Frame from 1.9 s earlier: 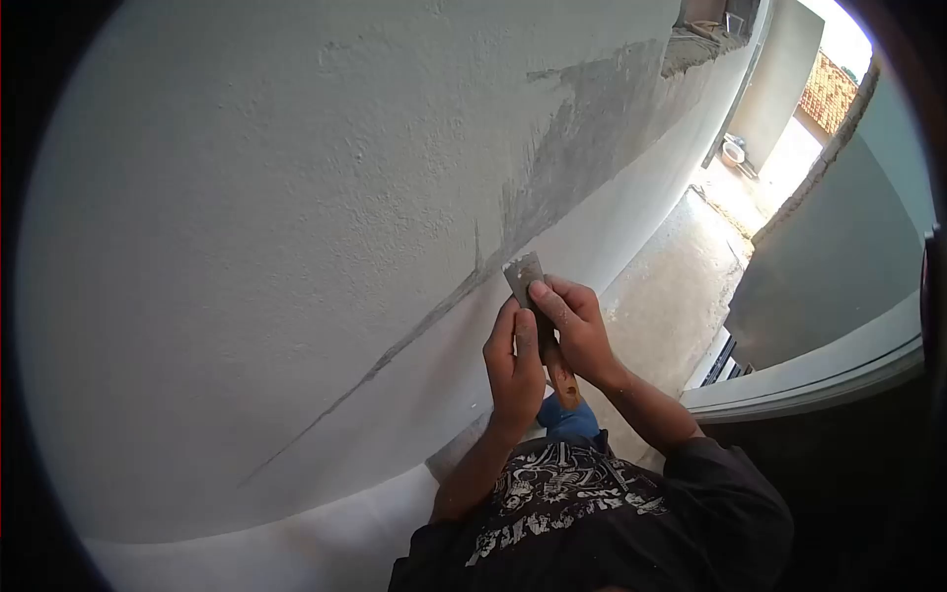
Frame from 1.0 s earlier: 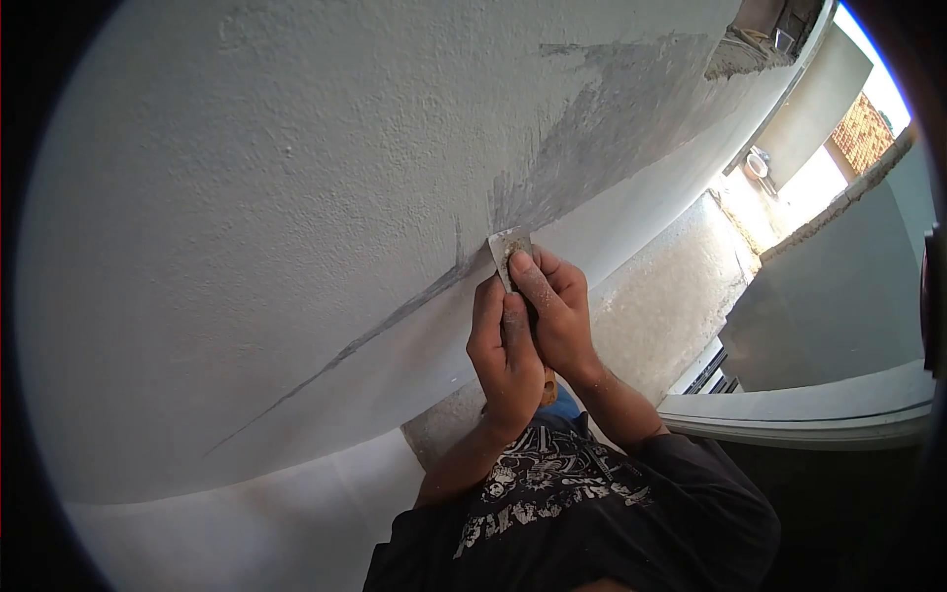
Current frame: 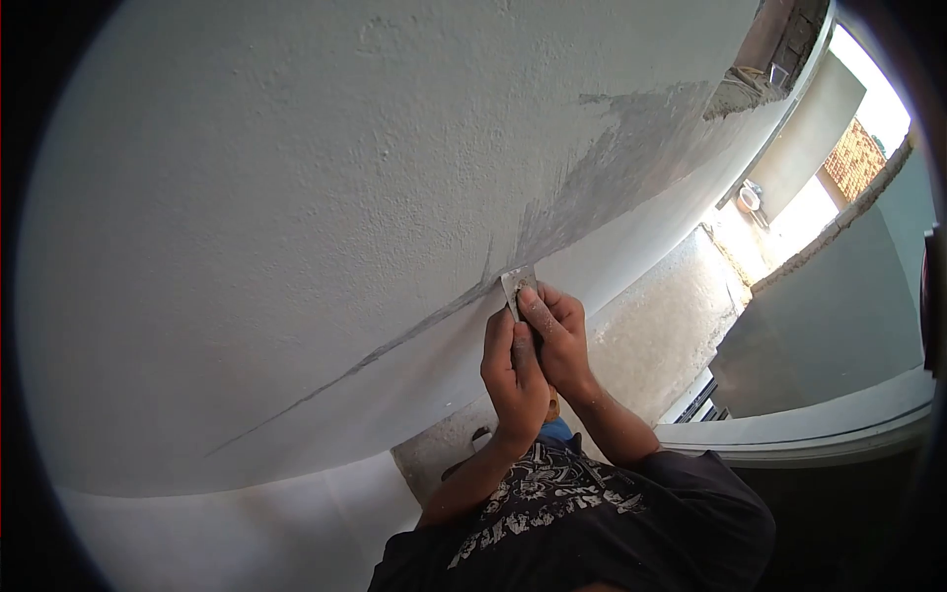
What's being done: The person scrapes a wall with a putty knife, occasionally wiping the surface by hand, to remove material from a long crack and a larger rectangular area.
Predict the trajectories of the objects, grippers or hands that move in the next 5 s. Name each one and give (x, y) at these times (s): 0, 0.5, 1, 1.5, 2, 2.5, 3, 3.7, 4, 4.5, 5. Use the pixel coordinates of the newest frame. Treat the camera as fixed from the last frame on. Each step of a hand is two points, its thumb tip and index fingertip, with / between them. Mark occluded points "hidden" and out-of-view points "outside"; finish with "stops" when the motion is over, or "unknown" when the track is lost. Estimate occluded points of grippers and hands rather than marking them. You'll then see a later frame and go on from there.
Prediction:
metal putty knife with wooden handle: (522, 306) (523, 309) (527, 305) (527, 294) (519, 305) (518, 296) (532, 339) (670, 284) (663, 288) (584, 358) (500, 408)
left hand: (518, 323)/(524, 298) (522, 324)/(525, 301) (522, 321)/(526, 296) (527, 314)/(530, 283) (519, 325)/(521, 298) (518, 312)/(520, 279) (522, 337)/(525, 322) (563, 319)/(535, 266) (600, 412)/(601, 361) (489, 368)/(473, 339) (443, 401)/(454, 405)
right hand: (526, 287)/(509, 305) (531, 292)/(515, 310) (531, 284)/(515, 305) (539, 278)/(516, 294) (528, 287)/(505, 300) (529, 271)/(506, 290) (525, 313)/(519, 338) (665, 312)/(654, 277) (675, 328)/(656, 277) (615, 384)/(577, 358) (530, 430)/(499, 413)

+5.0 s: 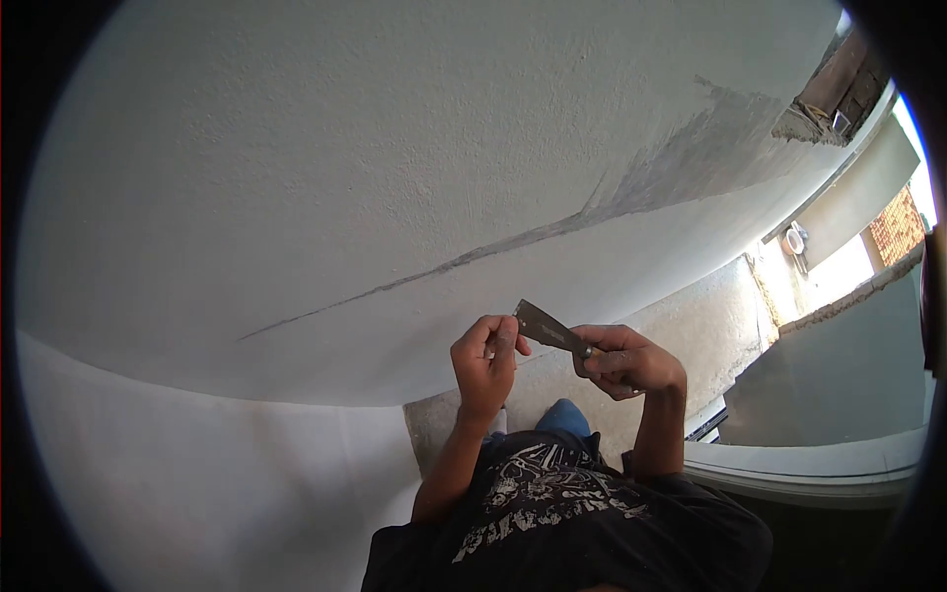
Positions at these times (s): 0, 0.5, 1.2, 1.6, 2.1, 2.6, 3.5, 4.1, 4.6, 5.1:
metal putty knife with wooden handle: (564, 339) (667, 295) (752, 299) (690, 293) (603, 260) (605, 255) (613, 244) (616, 248) (626, 231) (639, 236)
left hand: (510, 322)/(517, 331) (431, 337)/(442, 329) (655, 339)/(632, 315) (665, 308)/(656, 283) (605, 265)/(613, 263) (608, 258)/(615, 266) (610, 247)/(624, 259) (615, 247)/(627, 261) (625, 232)/(640, 249) (638, 232)/(648, 236)
right hand: (590, 364)/(560, 345) (691, 309)/(660, 295) (757, 323)/(746, 298) (697, 327)/(698, 290) (611, 308)/(616, 264) (613, 309)/(617, 268) (620, 299)/(626, 257) (625, 302)/(634, 257) (634, 294)/(640, 248) (648, 297)/(652, 246)

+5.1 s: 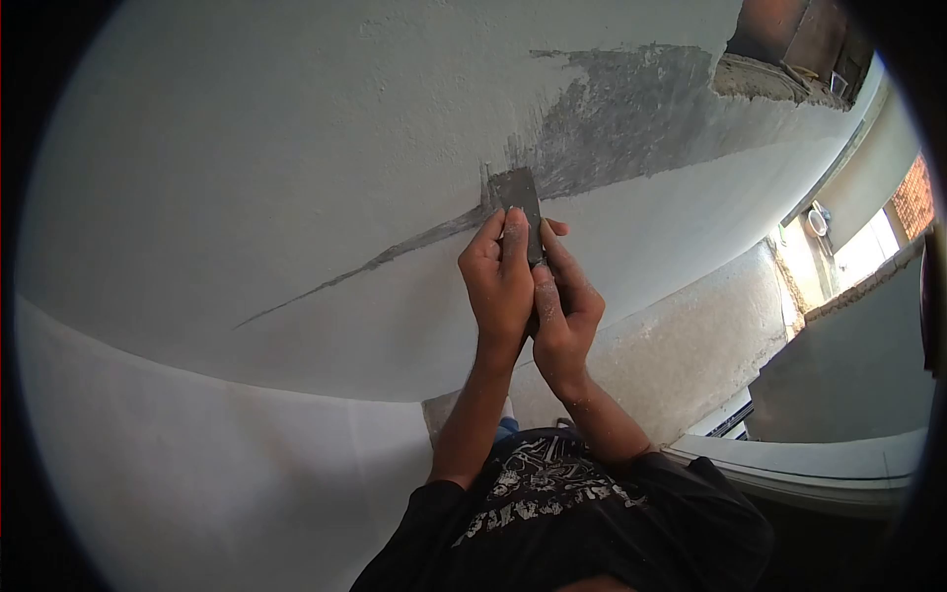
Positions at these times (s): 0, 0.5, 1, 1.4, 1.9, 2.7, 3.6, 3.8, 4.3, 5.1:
metal putty knife with wooden handle: (527, 219) (524, 210) (524, 211) (529, 214) (526, 233) (522, 215) (518, 237) (520, 241) (533, 229) (533, 221)
left hand: (518, 214)/(541, 218) (516, 213)/(537, 211) (516, 203)/(538, 205) (520, 204)/(545, 210) (524, 234)/(541, 248) (517, 210)/(536, 215) (515, 237)/(534, 243) (515, 242)/(537, 250) (529, 227)/(547, 233) (528, 209)/(545, 218)
right hand: (542, 275)/(547, 227) (537, 258)/(545, 210) (540, 266)/(547, 218) (546, 268)/(552, 219) (542, 283)/(541, 248) (542, 265)/(540, 229) (538, 282)/(538, 243) (538, 291)/(538, 253) (548, 276)/(551, 239) (547, 272)/(550, 233)

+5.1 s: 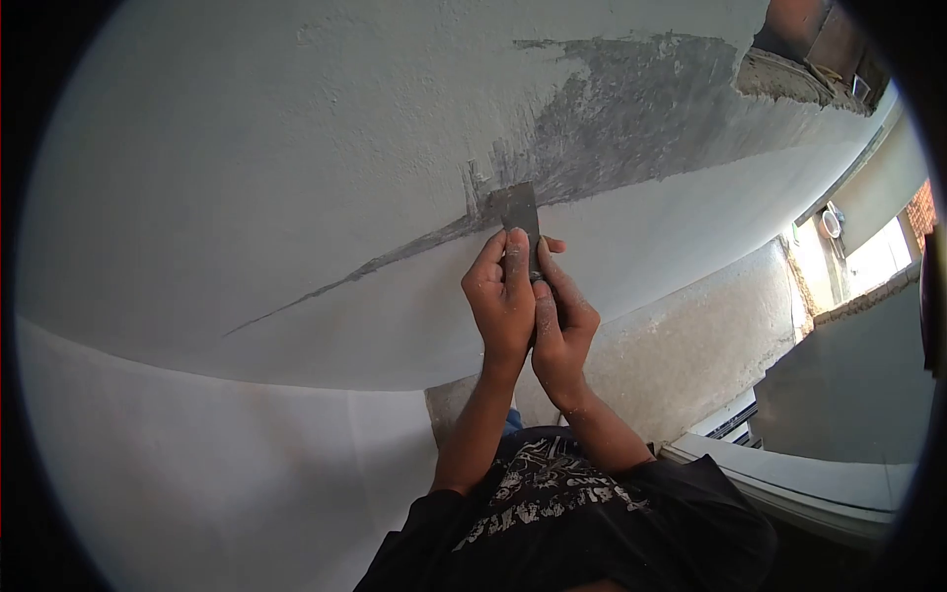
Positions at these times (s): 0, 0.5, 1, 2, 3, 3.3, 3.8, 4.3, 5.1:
metal putty knife with wooden handle: (527, 232) (525, 229) (521, 218) (520, 205) (726, 300) (740, 302) (691, 292) (640, 256) (523, 336)
left hand: (520, 221)/(540, 230) (519, 229)/(538, 228) (512, 216)/(538, 218) (511, 206)/(538, 211) (659, 328)/(648, 278) (569, 118)/(542, 18) (396, 309)/(342, 300) (323, 355)/(297, 325) (506, 327)/(510, 308)
right hand: (541, 289)/(546, 245) (541, 289)/(547, 245) (538, 284)/(539, 236) (538, 275)/(543, 220) (732, 319)/(729, 297) (743, 318)/(739, 300) (698, 312)/(688, 294) (635, 301)/(642, 261) (519, 334)/(522, 335)

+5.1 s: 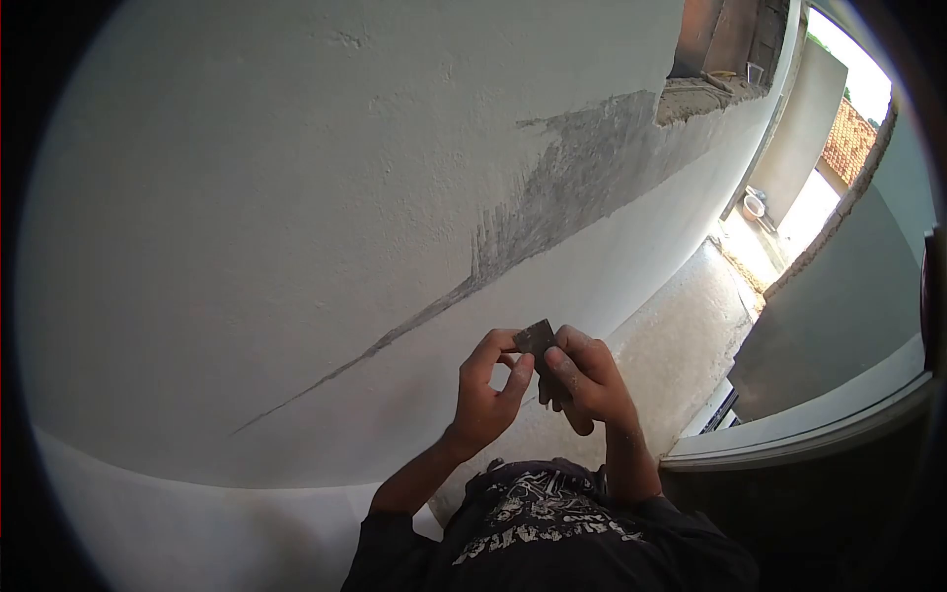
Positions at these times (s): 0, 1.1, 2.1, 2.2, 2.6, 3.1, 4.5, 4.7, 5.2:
metal putty knife with wooden handle: (546, 361) (495, 306) (497, 244) (496, 271) (494, 304) (496, 298) (497, 295) (494, 278) (496, 298)
left hand: (530, 358)/(528, 342) (484, 314)/(493, 306) (488, 255)/(496, 255) (486, 280)/(498, 286) (485, 309)/(497, 309) (487, 300)/(498, 306) (487, 299)/(499, 308) (486, 286)/(491, 282) (484, 304)/(495, 312)
right hand: (545, 358)/(544, 362) (492, 297)/(485, 316) (500, 229)/(491, 260) (496, 257)/(491, 285) (492, 290)/(492, 317) (493, 280)/(493, 307) (494, 276)/(492, 304) (492, 261)/(489, 290) (491, 277)/(487, 301)

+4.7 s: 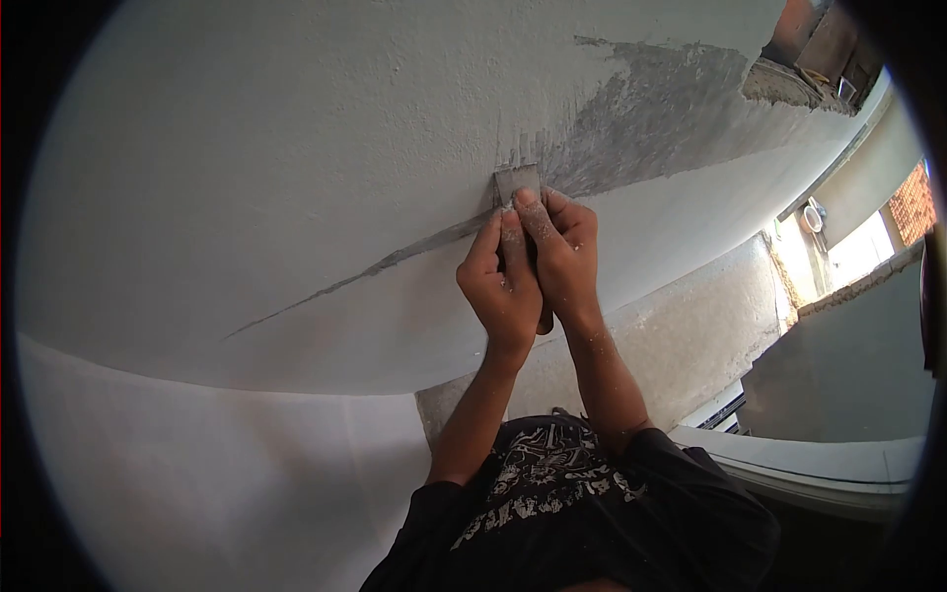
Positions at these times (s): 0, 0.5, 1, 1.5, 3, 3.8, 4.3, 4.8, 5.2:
metal putty knife with wooden handle: (524, 215) (522, 236) (530, 206) (539, 141) (538, 138) (535, 222) (534, 224) (534, 195) (534, 217)
left hand: (512, 221)/(520, 218) (508, 241)/(519, 252) (521, 210)/(528, 211) (529, 152)/(543, 153) (524, 143)/(544, 159) (523, 219)/(535, 228) (524, 217)/(536, 224) (523, 195)/(538, 210) (519, 210)/(533, 227)
right hand: (524, 194)/(515, 227) (521, 212)/(512, 239) (532, 181)/(522, 218) (542, 115)/(525, 160) (541, 115)/(527, 171) (533, 187)/(526, 226) (532, 189)/(525, 228) (535, 166)/(528, 211) (534, 168)/(524, 211)

